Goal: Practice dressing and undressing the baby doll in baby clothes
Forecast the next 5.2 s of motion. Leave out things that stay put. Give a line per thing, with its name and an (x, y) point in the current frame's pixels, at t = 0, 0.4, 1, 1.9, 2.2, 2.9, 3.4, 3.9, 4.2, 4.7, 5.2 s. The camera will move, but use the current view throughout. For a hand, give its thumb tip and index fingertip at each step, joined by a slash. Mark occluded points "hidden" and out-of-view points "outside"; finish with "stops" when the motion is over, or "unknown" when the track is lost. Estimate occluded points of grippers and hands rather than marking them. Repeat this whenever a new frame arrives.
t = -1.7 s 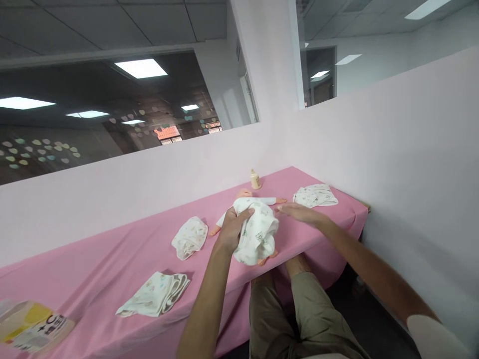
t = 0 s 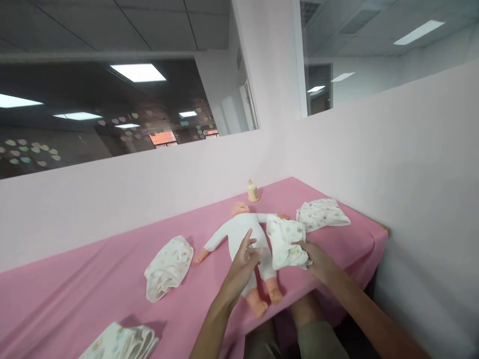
white baby pants with green print: (287, 243) (294, 190) (298, 195) stops
white baby shirt with yellow print: (168, 267) (168, 267) (168, 267) (166, 256) (206, 236) (219, 242) (219, 257) (228, 296) (224, 271) (251, 272) (246, 277)
left hand: (262, 248)/(253, 231) (226, 258)/(217, 251) (208, 259)/(204, 251) (154, 251)/(150, 255) (185, 228)/(186, 227) (163, 230)/(152, 216) (147, 244)/(140, 224) (241, 243)/(242, 243) (190, 218)/(201, 215) (221, 261)/(213, 252) (191, 277)/(199, 274)
right hand: (294, 243)/(289, 240) (292, 190)/(293, 192) unknown

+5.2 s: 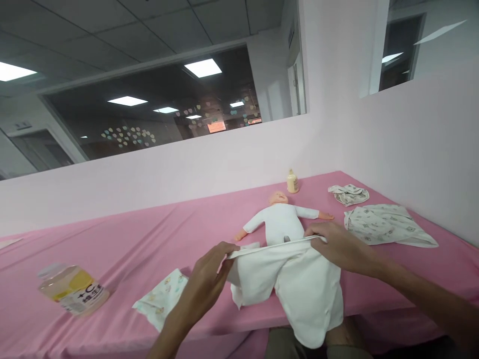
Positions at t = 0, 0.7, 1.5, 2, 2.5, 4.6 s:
white baby shirt with yellow print: (288, 274) (250, 268) (259, 266) (267, 258) stops
baby doll: (284, 228) (284, 228) (294, 220) (299, 217) (324, 207) (292, 239)
left hand: (233, 255)/(240, 253) (228, 227)/(229, 231) (269, 227)/(276, 231) (275, 235)/(273, 227) (281, 224)/(287, 232) (248, 224)/(246, 232)
right hand: (315, 241)/(310, 250) (278, 213)/(280, 215) unknown

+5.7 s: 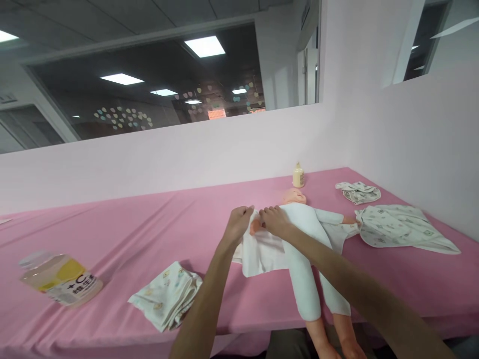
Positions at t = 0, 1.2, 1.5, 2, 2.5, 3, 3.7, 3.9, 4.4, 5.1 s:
white baby shirt with yellow print: (273, 247) (275, 244) (275, 244) (279, 239) (278, 222) (322, 233) (325, 235) (328, 234) stops
left hand: (254, 206)/(247, 217) (280, 209)/(277, 216) (274, 220)/(273, 225) (280, 231)/(282, 230) (330, 220)/(328, 207) (322, 210)/(322, 207) (344, 211)/(339, 204) (339, 209)/(330, 207) (338, 220)/(328, 217) (333, 216)/(326, 216)

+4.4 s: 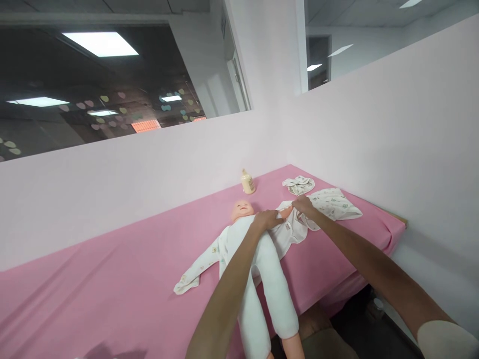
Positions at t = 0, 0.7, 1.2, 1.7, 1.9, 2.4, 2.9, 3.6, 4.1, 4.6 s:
white baby shirt with yellow print: (284, 233) (282, 234) (257, 244) (251, 250) stops
left hand: (284, 220)/(277, 218) (281, 217)/(277, 218) (237, 233)/(235, 230) (225, 248)/(222, 260) (236, 238)/(234, 247) (243, 227)/(240, 232) (235, 225)/(238, 226) (240, 218)/(242, 222) (239, 221)/(244, 225) (240, 219)/(242, 227)
right hand: (295, 205)/(294, 208) (285, 212)/(283, 211) (294, 236)/(292, 234) (277, 234)/(271, 230) (257, 241)/(255, 244) (247, 223)/(253, 223) (250, 214)/(248, 217) (245, 214)/(242, 219) (246, 220)/(239, 225) (248, 223)/(239, 220)

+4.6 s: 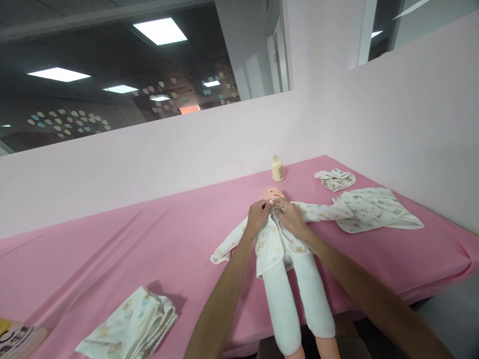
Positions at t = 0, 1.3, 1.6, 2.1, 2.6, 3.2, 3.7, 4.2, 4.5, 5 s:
left hand: (270, 203)/(271, 212) (267, 219)/(270, 226) (271, 221)/(273, 226) (273, 222)/(277, 224) (273, 218)/(278, 223) (276, 233)/(270, 231) (267, 236)/(273, 231) (279, 235)/(283, 228) (282, 237)/(287, 229) (281, 233)/(281, 229)
right hand: (277, 209)/(269, 204) (286, 217)/(279, 215) (286, 216)/(281, 217) (281, 216)/(277, 218) (283, 225)/(271, 219) (291, 230)/(289, 227) (294, 231)/(288, 232) (289, 228)/(284, 229) (288, 231)/(282, 230) (290, 237)/(280, 237)

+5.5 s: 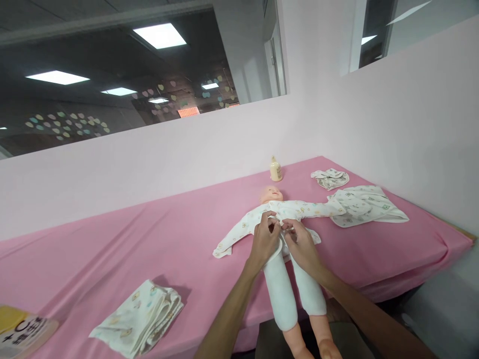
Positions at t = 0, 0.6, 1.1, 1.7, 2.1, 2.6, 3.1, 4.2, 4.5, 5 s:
white baby pants with yellow print: (140, 318) (140, 318) (140, 318) (140, 318) (140, 318) (140, 318) (140, 318) (291, 337) (306, 339) (300, 281)
left hand: (278, 223)/(277, 215) (276, 223)/(272, 224) (274, 224)/(269, 227) (275, 226)/(271, 227) (278, 229)/(275, 228) (278, 230)/(276, 225) (207, 293)/(207, 276) outside/(247, 267) outside (218, 255)/(215, 281)
right hand: (288, 233)/(280, 226) (282, 225)/(277, 225) (281, 227)/(277, 228) (279, 227)/(280, 230) (285, 232)/(283, 235) (283, 232)/(284, 236) (318, 257)/(317, 252) (298, 326)/(295, 339) (343, 334)/(327, 338) (377, 220)/(353, 220)

